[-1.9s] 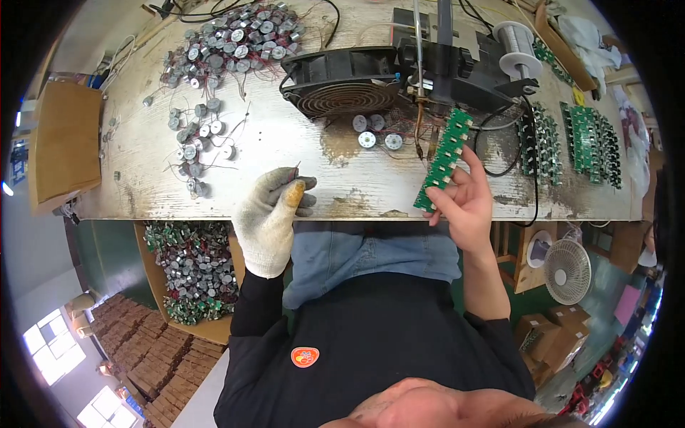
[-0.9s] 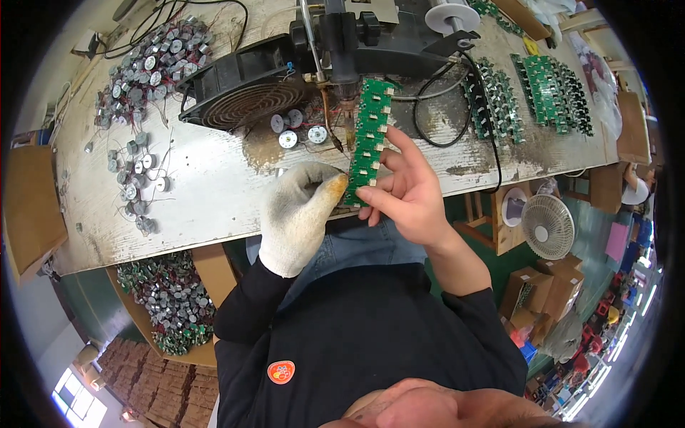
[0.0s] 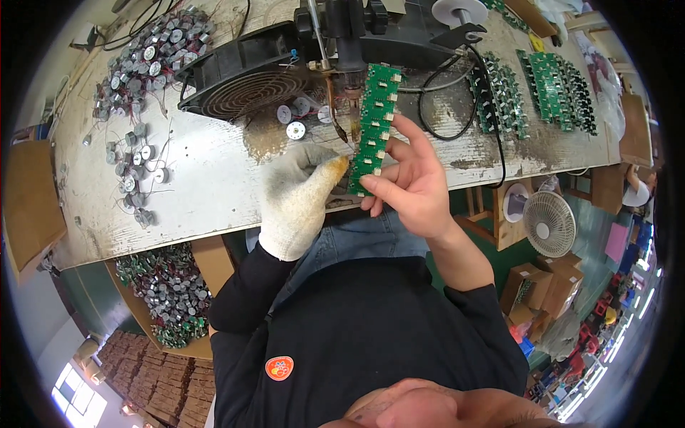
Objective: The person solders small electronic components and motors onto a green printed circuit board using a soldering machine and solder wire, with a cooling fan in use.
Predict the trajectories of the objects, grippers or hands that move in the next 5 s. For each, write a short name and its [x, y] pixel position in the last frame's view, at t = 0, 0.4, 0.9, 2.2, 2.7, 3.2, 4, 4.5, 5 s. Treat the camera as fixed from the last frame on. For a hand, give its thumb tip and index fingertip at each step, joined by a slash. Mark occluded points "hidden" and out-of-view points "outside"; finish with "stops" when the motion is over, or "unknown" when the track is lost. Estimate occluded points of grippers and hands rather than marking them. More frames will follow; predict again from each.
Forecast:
green circuit board strip: [374, 131] [374, 133] [375, 134] [393, 120] [390, 118] [391, 121] [379, 123] [379, 116] [381, 109]
small silver wired motor: [147, 218] [147, 218] [147, 218] [147, 218] [165, 222] hidden hidden hidden hidden
left hand: [337, 160]/[340, 163] [338, 160]/[342, 166] [333, 156]/[340, 160] [171, 198]/[155, 197] [175, 203]/[169, 205] [176, 195]/[174, 185] [330, 166]/[333, 169] [342, 159]/[340, 163] [339, 154]/[340, 157]
right hand: [370, 183]/[388, 114] [371, 184]/[389, 116] [371, 187]/[388, 118] [387, 160]/[403, 107] [384, 158]/[399, 107] [385, 163]/[401, 109] [378, 172]/[389, 109] [377, 167]/[391, 101] [378, 162]/[393, 95]

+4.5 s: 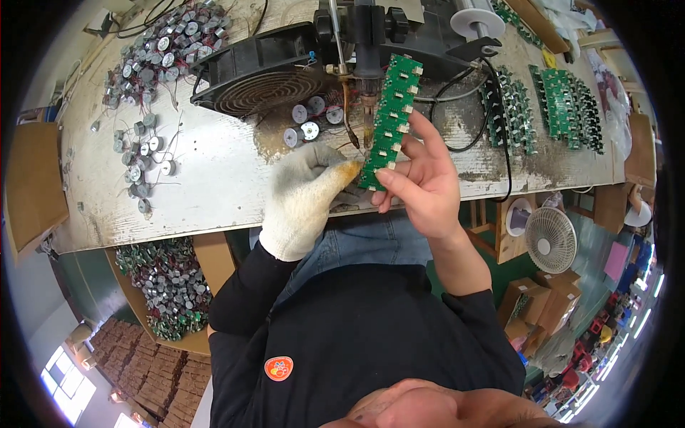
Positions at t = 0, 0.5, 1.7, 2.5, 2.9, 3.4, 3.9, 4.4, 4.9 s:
green circuit board strip: [391, 123] [393, 117] [391, 124] [389, 126] [407, 119] [404, 116] [401, 119] [407, 118] [399, 120]
small silver wired motor: [168, 168] [168, 168] [168, 168] [168, 168] [168, 168] [170, 164] [197, 186] [203, 171] [275, 208]
left hand: [351, 164]/[349, 168] [348, 159]/[349, 162] [351, 167]/[351, 167] [352, 166]/[353, 170] [310, 188]/[298, 160] [181, 165]/[164, 167] [191, 178]/[187, 176] [173, 157]/[173, 153] [277, 172]/[284, 167]
right hand: [385, 174]/[403, 109] [387, 170]/[405, 103] [384, 175]/[403, 112] [382, 176]/[401, 112] [396, 166]/[420, 111] [397, 158]/[418, 110] [393, 164]/[413, 108] [401, 159]/[421, 107] [392, 167]/[414, 109]

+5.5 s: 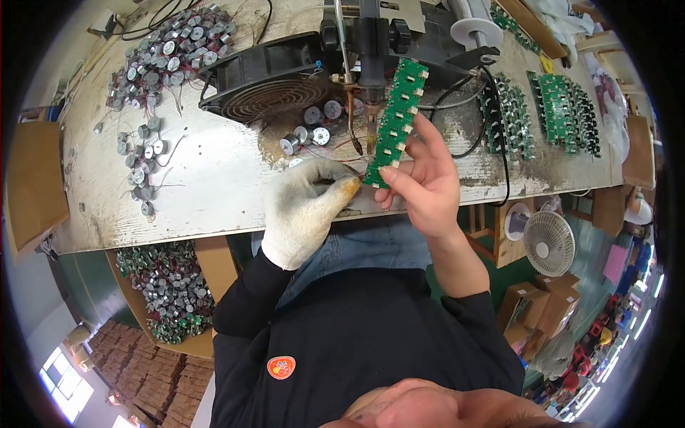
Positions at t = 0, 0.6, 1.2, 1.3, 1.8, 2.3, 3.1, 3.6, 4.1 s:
green circuit board strip: [396, 123] [404, 115] [410, 115] [409, 115] [407, 118] stops
left hand: [350, 183]/[349, 179] [349, 174]/[347, 176] [355, 170]/[354, 174] [354, 171]/[353, 175] [351, 174]/[350, 180] [346, 176]/[345, 175] [345, 165]/[349, 168] stops
right hand: [388, 172]/[408, 111] [392, 165]/[416, 104] [397, 165]/[423, 106] [396, 167]/[421, 105] [394, 165]/[421, 106] [395, 168]/[418, 107] stops

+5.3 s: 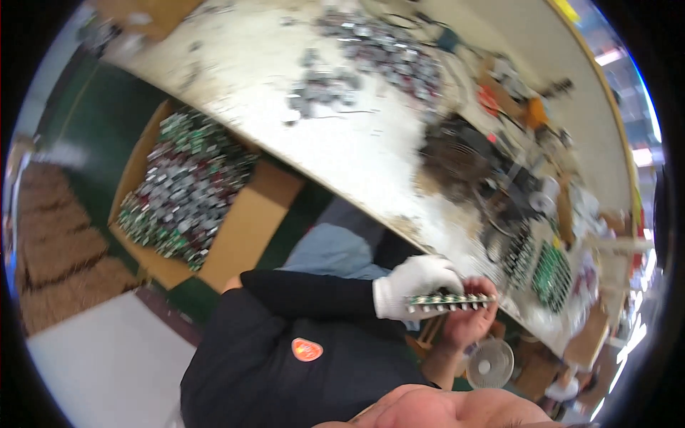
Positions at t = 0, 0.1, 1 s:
green circuit board strip: [449, 303] [443, 286] [350, 124]
left hand: [445, 305]/[453, 295] [443, 299]/[441, 290] [360, 135]/[373, 124]
right hand: [488, 304]/[484, 288] [485, 295]/[475, 287] [400, 134]/[386, 132]

